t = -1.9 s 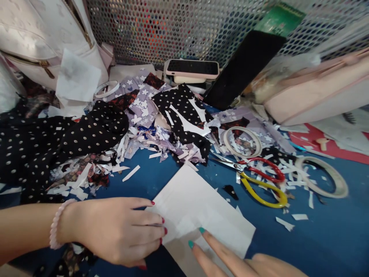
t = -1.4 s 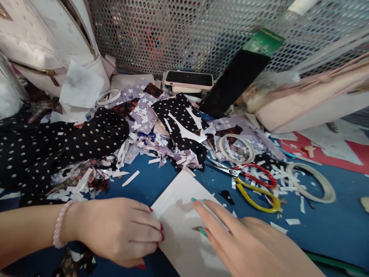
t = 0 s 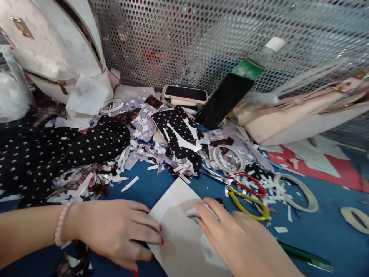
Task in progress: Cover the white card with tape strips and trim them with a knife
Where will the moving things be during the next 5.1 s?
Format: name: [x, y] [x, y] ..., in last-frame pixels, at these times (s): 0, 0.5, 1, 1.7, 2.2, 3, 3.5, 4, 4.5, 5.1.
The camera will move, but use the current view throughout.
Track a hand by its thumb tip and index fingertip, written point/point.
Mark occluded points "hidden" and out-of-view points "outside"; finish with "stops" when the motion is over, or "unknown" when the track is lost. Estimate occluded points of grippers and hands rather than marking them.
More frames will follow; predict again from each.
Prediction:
white card: [186, 235] [181, 230] [181, 232] [188, 242] [184, 242] [183, 233] [183, 231] [180, 230] stops
green-handled craft knife: [291, 252] [284, 248] [283, 251] [276, 240] [243, 230] [253, 254] [257, 254] [246, 239] [242, 231] [247, 233]
left hand: [145, 276]/[150, 256] [149, 251]/[153, 245] [148, 252]/[156, 241] [149, 249]/[152, 240] [149, 246]/[150, 243] [149, 246]/[150, 244] [149, 242]/[147, 244] [150, 244]/[150, 244] [151, 242]/[151, 244] [152, 239]/[151, 243]
right hand: [217, 219]/[199, 217] [208, 221]/[195, 215] [208, 223]/[194, 214] [215, 213]/[204, 221] [186, 221]/[181, 224] [180, 234]/[173, 224] [183, 234]/[177, 228] [179, 231]/[173, 226] [179, 229]/[173, 224] [190, 227]/[177, 222]

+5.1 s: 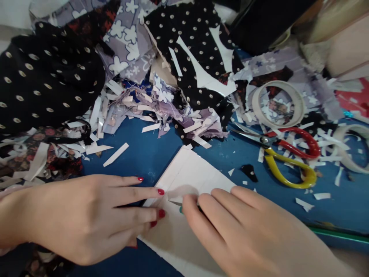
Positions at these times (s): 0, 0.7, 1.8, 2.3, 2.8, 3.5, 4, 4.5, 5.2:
green-handled craft knife: [321, 232] [309, 225] [329, 256] [331, 248] [333, 240] [303, 228] [313, 234] [323, 239] [309, 229]
left hand: [145, 238]/[147, 227] [144, 237]/[146, 230] [135, 239]/[140, 228] [137, 239]/[147, 231] [137, 238]/[146, 230] [141, 236]/[148, 228] [141, 237]/[145, 228] [138, 238]/[141, 230] [138, 240]/[146, 232]
right hand: [203, 208]/[182, 198] [200, 207]/[180, 198] [193, 213]/[183, 205] unknown

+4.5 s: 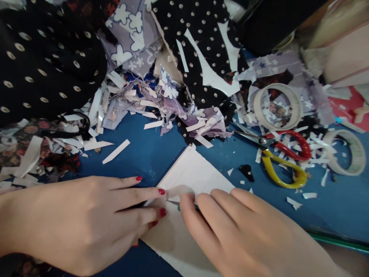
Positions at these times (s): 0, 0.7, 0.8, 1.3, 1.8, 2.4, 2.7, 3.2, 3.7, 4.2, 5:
green-handled craft knife: [321, 239] [308, 229] [307, 229] [304, 228] [300, 225] [317, 244] [325, 247] [311, 230] [321, 245] [332, 257] [345, 243]
left hand: [138, 237]/[140, 228] [138, 239]/[145, 230] [138, 240]/[143, 229] [138, 237]/[143, 230] [137, 239]/[143, 229] [135, 243]/[142, 230] [138, 237]/[142, 229] [132, 244]/[148, 230] [134, 241]/[148, 228] [134, 241]/[144, 229] [141, 238]/[142, 229]
right hand: [192, 213]/[177, 198] [189, 211]/[175, 200] [190, 210]/[175, 199] [193, 211]/[178, 199] [195, 211]/[178, 201] [186, 209]/[178, 199] [190, 213]/[179, 200] [190, 212]/[175, 199] [189, 212]/[179, 199] [193, 213]/[182, 201] [221, 216]/[193, 208]

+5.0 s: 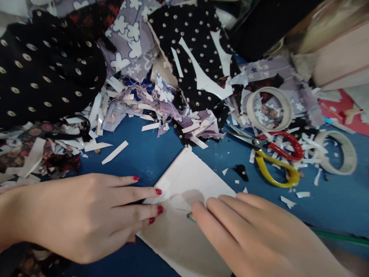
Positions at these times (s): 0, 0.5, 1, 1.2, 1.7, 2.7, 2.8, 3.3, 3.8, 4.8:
white card: [184, 214] [179, 213] [175, 206] [174, 208] [174, 209] [177, 209] [179, 214] [172, 216] stops
green-handled craft knife: [326, 235] [275, 209] [269, 198] [269, 198] [270, 201] [282, 189] [291, 192] [296, 203] [284, 199] [290, 200]
left hand: [139, 233]/[140, 227] [140, 225]/[140, 216] [139, 227]/[142, 214] [139, 230]/[139, 215] [141, 230]/[141, 218] [135, 222]/[145, 212] [135, 219]/[145, 210] [135, 208]/[144, 201] [136, 223]/[145, 204] [135, 214]/[149, 202]
right hand: [215, 213]/[190, 207] [195, 210]/[178, 205] [196, 198]/[179, 199] [196, 196]/[178, 198] [197, 202]/[178, 197] [206, 174]/[187, 177] [208, 174]/[189, 175] [208, 178]/[190, 177] [204, 179]/[186, 180] [207, 178]/[190, 183]

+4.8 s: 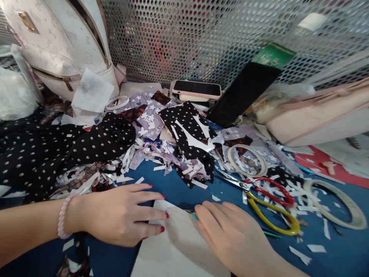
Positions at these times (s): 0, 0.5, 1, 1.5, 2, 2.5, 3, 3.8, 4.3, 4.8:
white card: [179, 248] [179, 247] [179, 248] [180, 247] [181, 246] [183, 248] [187, 251] [186, 243] stops
green-handled craft knife: [269, 234] [261, 228] [265, 229] [268, 230] [270, 227] [203, 207] [213, 215] [206, 216] [202, 217] [203, 219]
left hand: [150, 237]/[161, 231] [151, 236]/[160, 231] [152, 234]/[161, 230] [149, 267]/[162, 227] [152, 256]/[158, 220] [155, 251]/[158, 216] [159, 233]/[160, 210] [110, 118]/[82, 66] unknown
right hand: [205, 211]/[195, 219] [201, 209]/[192, 215] [201, 209]/[193, 213] [202, 212]/[192, 213] [206, 204]/[192, 203] [213, 206]/[196, 205] [211, 209]/[194, 198] [201, 211]/[187, 207] [198, 213]/[183, 211] [199, 215]/[187, 213]

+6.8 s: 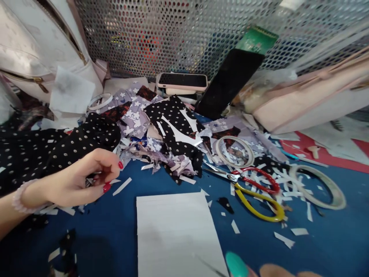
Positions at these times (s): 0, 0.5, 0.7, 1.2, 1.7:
green-handled craft knife: hidden hidden hidden [192, 203] [272, 205]
left hand: [108, 184]/[124, 176] [110, 184]/[128, 188] [116, 186]/[134, 190] [123, 193]/[143, 195] [126, 197]/[144, 200]

